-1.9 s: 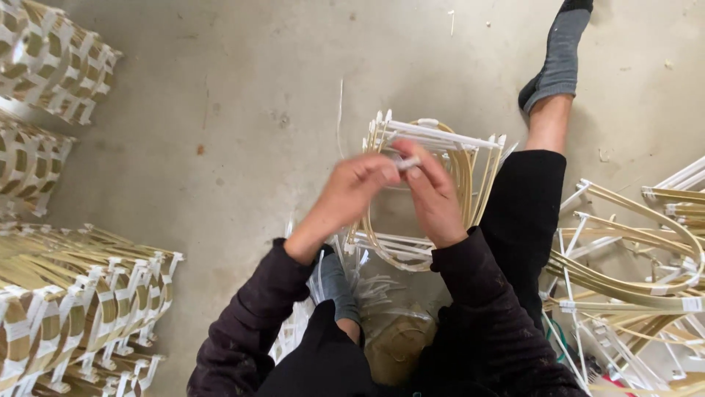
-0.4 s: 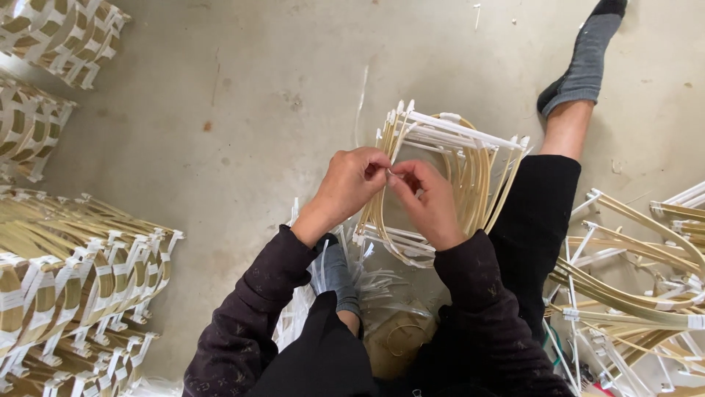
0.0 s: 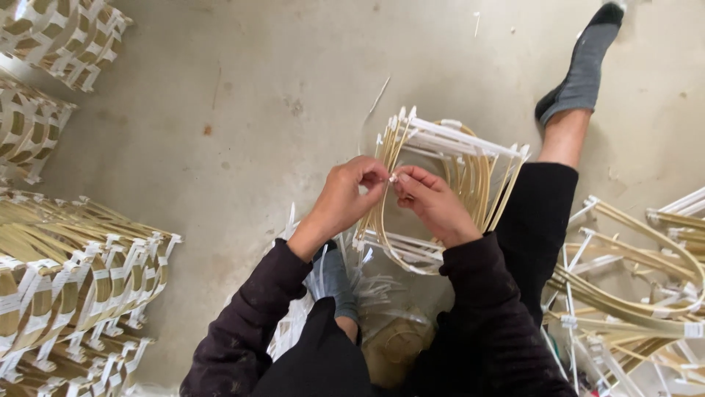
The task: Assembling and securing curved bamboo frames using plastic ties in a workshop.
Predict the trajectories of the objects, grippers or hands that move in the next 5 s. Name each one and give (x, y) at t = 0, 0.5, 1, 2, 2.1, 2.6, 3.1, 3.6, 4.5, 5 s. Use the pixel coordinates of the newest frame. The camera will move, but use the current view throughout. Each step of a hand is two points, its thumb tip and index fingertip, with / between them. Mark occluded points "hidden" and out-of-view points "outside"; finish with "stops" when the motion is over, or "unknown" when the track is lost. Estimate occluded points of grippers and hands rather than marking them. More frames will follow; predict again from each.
bundle of curved bamboo frames: (441, 190) (468, 174) (478, 188) (447, 205) (447, 205) (398, 203) (438, 186) (474, 192) stops
white plastic tie: (392, 178) (432, 144) (410, 154) (456, 174) stops
white plastic tie: hidden hidden hidden (511, 163) (488, 165) (472, 205) (481, 151) (493, 173) (518, 223) (523, 221)
left hand: (383, 181)/(384, 177) (326, 172)/(320, 161) (415, 213)/(404, 159) (458, 235)/(464, 210) (449, 220)/(447, 200) (407, 197)/(414, 184) (426, 208)/(416, 210) (391, 212)/(386, 209) (454, 216)/(445, 217) (491, 216)/(467, 215)
right hand: (404, 177)/(394, 177) (438, 157)/(442, 152) (426, 169)/(427, 163) (485, 186)/(491, 184) (478, 183)/(477, 181) (455, 196)/(477, 197) (465, 182)/(478, 182) (471, 181)/(473, 184) (592, 234)/(590, 235) (557, 233)/(554, 231)

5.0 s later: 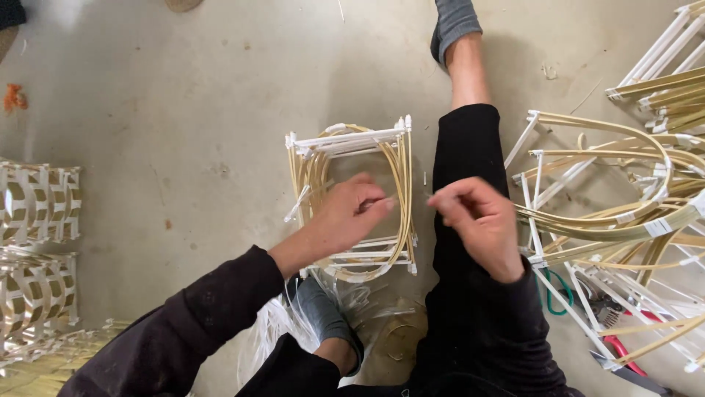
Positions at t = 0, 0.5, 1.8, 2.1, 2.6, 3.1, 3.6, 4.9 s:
white plastic tie: (416, 200) (437, 193) (420, 200) (419, 192) (415, 161) (429, 180) (436, 172) (409, 183)
left hand: (387, 207)/(371, 214) (415, 227)/(428, 207) (415, 232)/(428, 219) (405, 226)/(416, 217) (396, 198)/(412, 215) (388, 192)/(402, 184) (398, 192)/(407, 210) (378, 162)/(381, 195)
right hand: (446, 199)/(444, 198) (429, 227)/(423, 216) (426, 205)/(415, 202) (434, 174)/(426, 181) (414, 156)/(410, 141) (457, 164)/(447, 167) (446, 166)/(436, 178) (445, 144)/(442, 151)

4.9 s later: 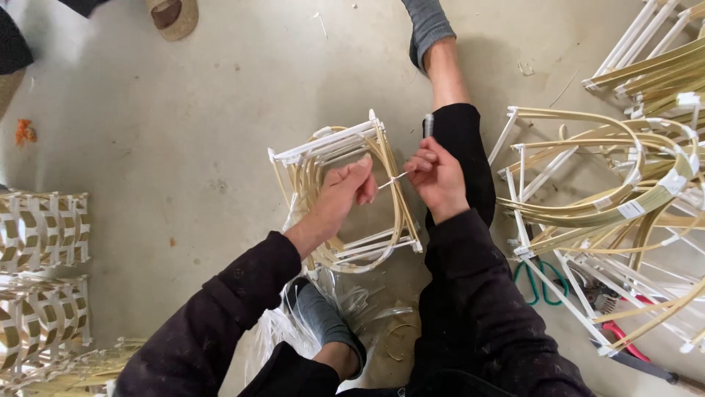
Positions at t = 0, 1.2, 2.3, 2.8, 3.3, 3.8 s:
bundle of curved bamboo frames: (344, 194) (344, 194) (344, 194) (344, 194) (344, 194) (355, 184)
white plastic tie: (397, 179) (449, 138) (420, 157) (419, 176) (416, 181) (416, 174)
left hand: (363, 159)/(369, 191) (457, 128)/(446, 157) (409, 169)/(407, 172) (413, 173)/(406, 170) (408, 192)/(400, 189) (397, 259)/(375, 216)
right hand: (430, 139)/(427, 145) (419, 169)/(412, 165) (424, 162)/(418, 162) (431, 159)/(422, 178) (429, 150)/(425, 152) (422, 139)/(434, 127)

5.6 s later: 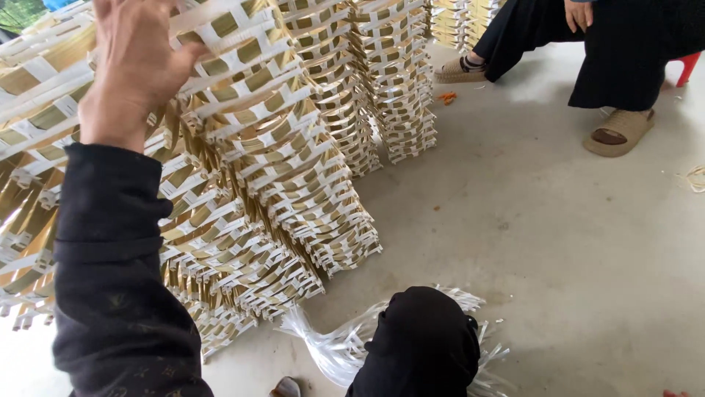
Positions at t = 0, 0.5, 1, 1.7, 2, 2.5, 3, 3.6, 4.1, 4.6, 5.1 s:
long white plastic tie strands: hidden hidden hidden (483, 317) (485, 321) (608, 360) outside (649, 385) (639, 352) (622, 346) (625, 363)
single curved bamboo frame: hidden hidden hidden hidden hidden hidden outside outside outside (580, 381) (577, 364)
left hand: (199, 47)/(183, 3) (166, 50)/(169, 10) unknown

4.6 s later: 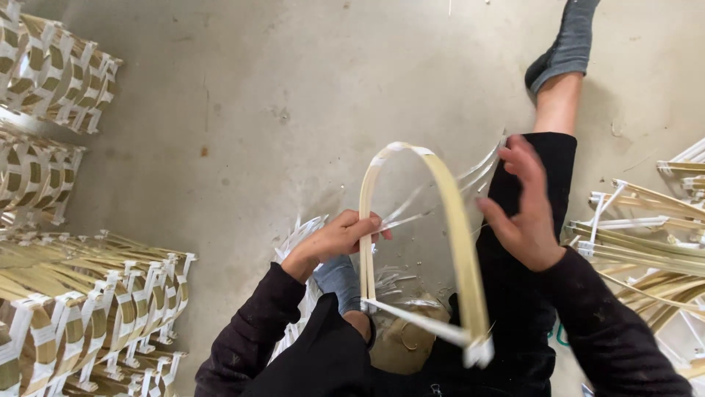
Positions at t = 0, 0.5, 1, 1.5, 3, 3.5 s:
long white plastic tie strands: (424, 210) (438, 195) stops
single curved bamboo frame: (421, 248) (416, 201) (420, 199) (432, 206) stops
small bunch of curved bamboo frames: (650, 237) (650, 237) (650, 237) outside (448, 204) (333, 187)
left hand: (379, 221)/(388, 239) (371, 190)/(373, 197) (389, 180)/(380, 150) (418, 194)/(412, 163) (407, 187)/(414, 161) (320, 200)/(329, 168)
right hand: (479, 200)/(494, 163) (524, 210)/(520, 205) (649, 292)/(657, 276) outside (511, 289)/(485, 274) (510, 222)/(492, 213)

